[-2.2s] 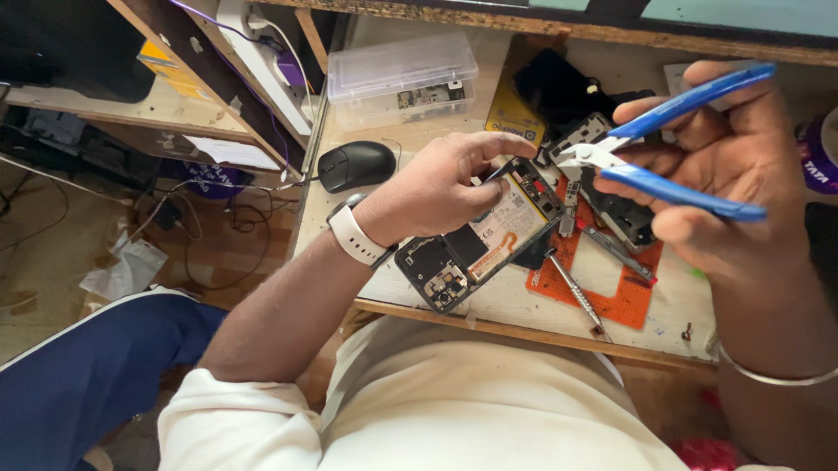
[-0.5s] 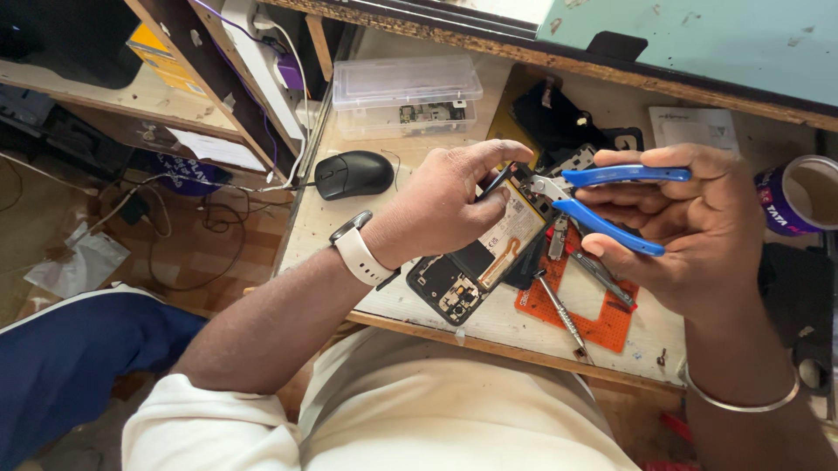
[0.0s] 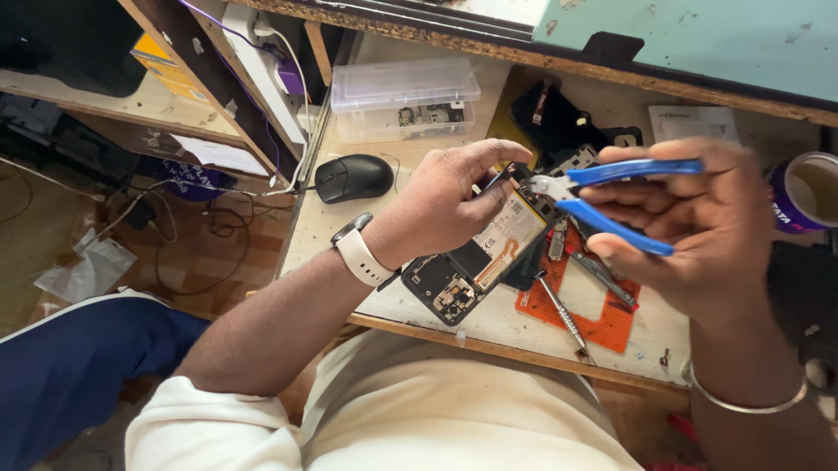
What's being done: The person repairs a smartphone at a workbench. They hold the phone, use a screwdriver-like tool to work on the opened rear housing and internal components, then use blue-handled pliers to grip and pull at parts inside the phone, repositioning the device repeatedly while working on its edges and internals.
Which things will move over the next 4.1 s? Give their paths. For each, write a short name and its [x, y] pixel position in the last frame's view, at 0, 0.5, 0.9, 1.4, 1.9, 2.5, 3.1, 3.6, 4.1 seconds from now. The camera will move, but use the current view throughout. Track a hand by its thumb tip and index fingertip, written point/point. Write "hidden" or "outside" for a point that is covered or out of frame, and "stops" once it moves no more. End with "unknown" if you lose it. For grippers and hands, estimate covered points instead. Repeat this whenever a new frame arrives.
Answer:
opened smartphone with exposed battery: [479, 246] [480, 211] [499, 211] [501, 228] [502, 237] stops
blue-handled pliers: [600, 198] [637, 146] [622, 131] [483, 148] stops
left hand: [510, 188]/[525, 159] [496, 157]/[493, 142] [509, 151]/[532, 152] [520, 180]/[538, 148] [524, 209]/[534, 150] [527, 213]/[536, 145] [521, 219]/[537, 151] [524, 221]/[538, 158] [519, 214]/[532, 151]
right hand: [602, 233]/[661, 155] [655, 179]/[692, 132] [637, 175]/[652, 126] [556, 205]/[591, 151] [519, 191]/[519, 175] [512, 187]/[515, 178] [518, 187]/[516, 176] [518, 189]/[518, 180] [514, 192]/[510, 179]

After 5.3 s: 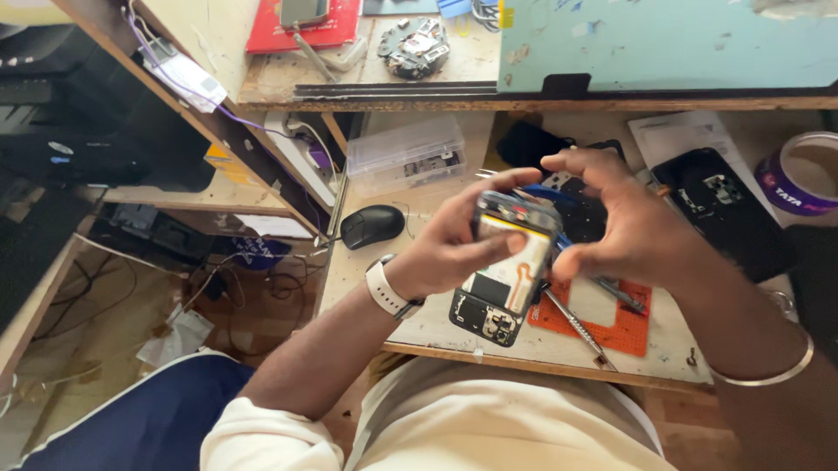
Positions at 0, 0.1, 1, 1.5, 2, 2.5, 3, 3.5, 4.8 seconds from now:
opened smartphone with exposed battery: [504, 268] [508, 272] [503, 252] [512, 247] [473, 261] [472, 259] [483, 256] [493, 243] [483, 264]
blue-handled pliers: [550, 200] [550, 200] [567, 199] [583, 186] [584, 201] [543, 229] [540, 229] [537, 240] [563, 219]
left hand: [521, 244]/[536, 174] [529, 253]/[544, 184] [494, 192]/[507, 197] [491, 198]/[510, 195] [481, 205]/[485, 194] [485, 213]/[489, 182] [491, 215]/[493, 180] [494, 222]/[485, 174] [491, 216]/[499, 187]
right hand: [562, 275]/[548, 166] [548, 293]/[535, 177] [530, 240]/[541, 206] [542, 233]/[555, 193] [578, 241]/[589, 175] [542, 254]/[546, 200] [536, 253]/[541, 199] [534, 270]/[542, 225] [551, 246]/[565, 192]

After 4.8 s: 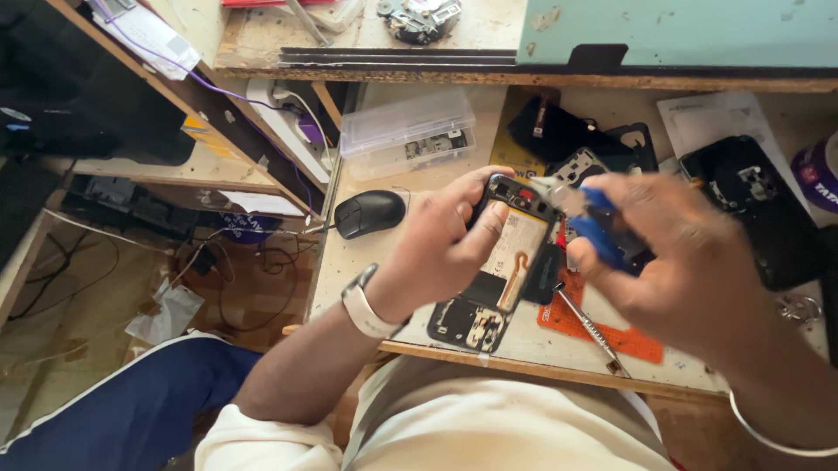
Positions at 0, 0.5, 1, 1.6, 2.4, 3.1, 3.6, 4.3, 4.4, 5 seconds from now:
opened smartphone with exposed battery: [495, 262] [492, 287] [521, 150] [419, 153] [438, 162] [433, 161] [404, 160] [426, 152] [428, 155] [442, 164]
blue-handled pliers: [591, 217] [582, 211] [650, 159] [585, 206] [555, 248] [581, 232] [639, 163] [549, 241] stops
left hand: [506, 208]/[516, 175] [526, 236]/[548, 205] [402, 176]/[499, 120] [438, 146]/[472, 144] [468, 191]/[503, 153] [465, 190]/[499, 150] [425, 163]/[477, 149] [458, 177]/[489, 142] [463, 181]/[488, 142] [489, 212]/[499, 156]
right hand: [574, 246]/[594, 186] [565, 245]/[557, 229] [602, 188]/[609, 171] [574, 236]/[582, 199] [547, 279]/[553, 221] [566, 258]/[577, 202] [613, 186]/[644, 153] [535, 271]/[546, 215] stops

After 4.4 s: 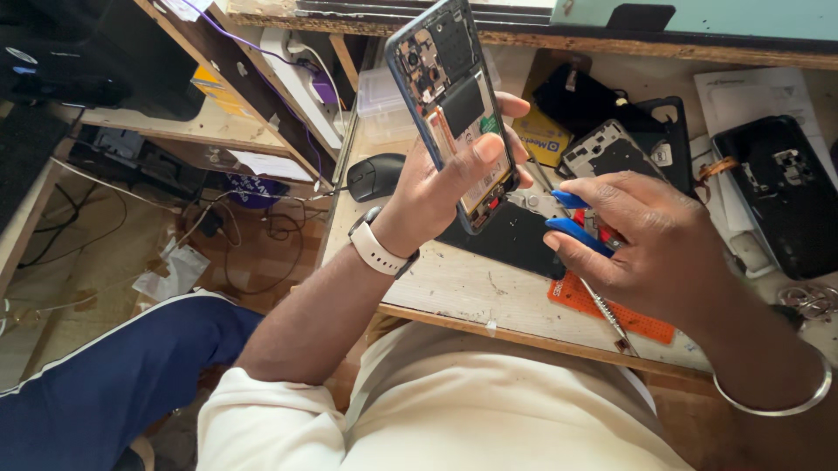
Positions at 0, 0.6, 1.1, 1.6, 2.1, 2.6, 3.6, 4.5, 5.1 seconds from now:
opened smartphone with exposed battery: [453, 115] [468, 126] [491, 132] [508, 145] [507, 144] [503, 137] [468, 134] [473, 141] [476, 145]
blue-handled pliers: [568, 216] [569, 217] [572, 223] [570, 228] [569, 231] [569, 233] [577, 234] [580, 244] [582, 249]
left hand: [490, 143]/[516, 106] [515, 177]/[527, 122] [538, 203]/[537, 139] [546, 214]/[543, 162] [543, 208]/[541, 156] [538, 199]/[545, 146] [480, 164]/[535, 137] [478, 168]/[545, 147] [472, 163]/[547, 149]
right hand: [550, 244]/[566, 189] [553, 247]/[567, 190] [554, 250]/[571, 191] [559, 254]/[575, 207] [557, 256]/[574, 213] [556, 257]/[578, 204] [566, 262]/[577, 214] [569, 277]/[583, 215] [578, 286]/[590, 223]

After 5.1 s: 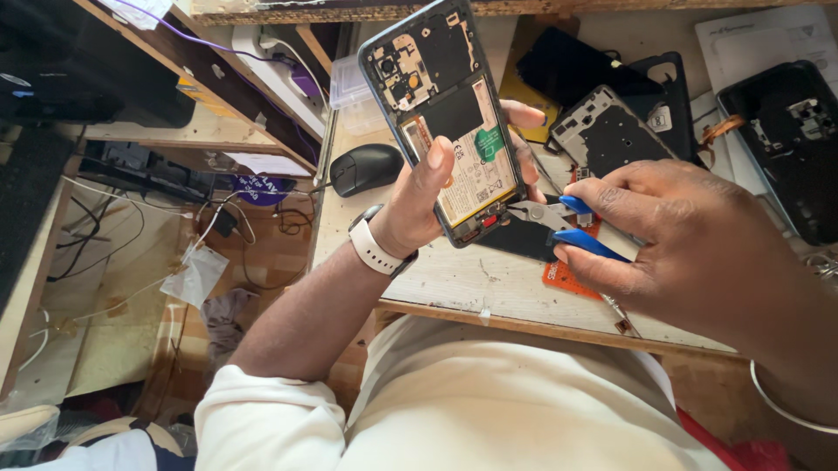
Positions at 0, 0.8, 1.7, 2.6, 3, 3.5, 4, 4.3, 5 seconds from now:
opened smartphone with exposed battery: [443, 123] [454, 125] [459, 132] [463, 136] [460, 127] [431, 130] [433, 127] [434, 126] [451, 124]
blue-handled pliers: [574, 224] [569, 223] [565, 228] [553, 214] [549, 214] [579, 224] [578, 224] [576, 221] [571, 220]
left hand: [435, 143]/[524, 119] [455, 159]/[513, 108] [467, 153]/[516, 132] [463, 137]/[521, 135] [466, 138]/[521, 128] [432, 159]/[500, 111] [441, 160]/[502, 113] [440, 154]/[503, 113] [455, 156]/[512, 115]
right hand: [571, 263]/[581, 195] [562, 253]/[579, 192] [561, 251]/[577, 194] [582, 220]/[610, 200] [589, 219]/[569, 175] [567, 254]/[583, 195] [561, 255]/[574, 193] [561, 255]/[573, 186] [564, 246]/[577, 182]

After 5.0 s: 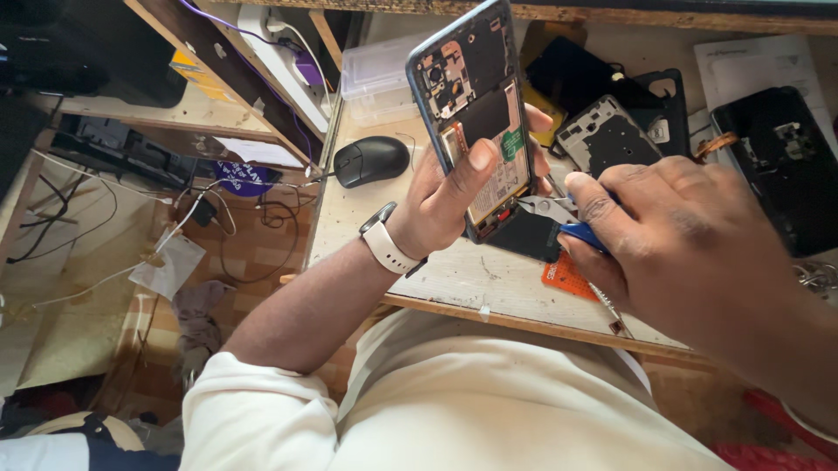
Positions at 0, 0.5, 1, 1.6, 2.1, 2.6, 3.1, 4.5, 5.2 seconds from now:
opened smartphone with exposed battery: [471, 120] [464, 113] [469, 106] [458, 105] [469, 115] [478, 120] [485, 119] [467, 110] [506, 121]
blue-handled pliers: [576, 222] [567, 212] [568, 188] [575, 213] [573, 218] [580, 223] [566, 223] [581, 243] [591, 247]
left hand: [477, 151]/[528, 117] [471, 127]/[525, 121] [474, 111]/[528, 106] [462, 135]/[525, 107] [483, 158]/[533, 117] [481, 165]/[542, 128] [490, 149]/[539, 128] [475, 149]/[529, 106] [488, 145]/[550, 128]
right hand: [568, 247]/[584, 187] [564, 231]/[577, 177] [595, 180]/[620, 153] [561, 239]/[572, 185] [558, 244]/[566, 188] [561, 251]/[567, 191] [560, 247]/[570, 197] [574, 221]/[547, 239] [563, 228]/[553, 256]

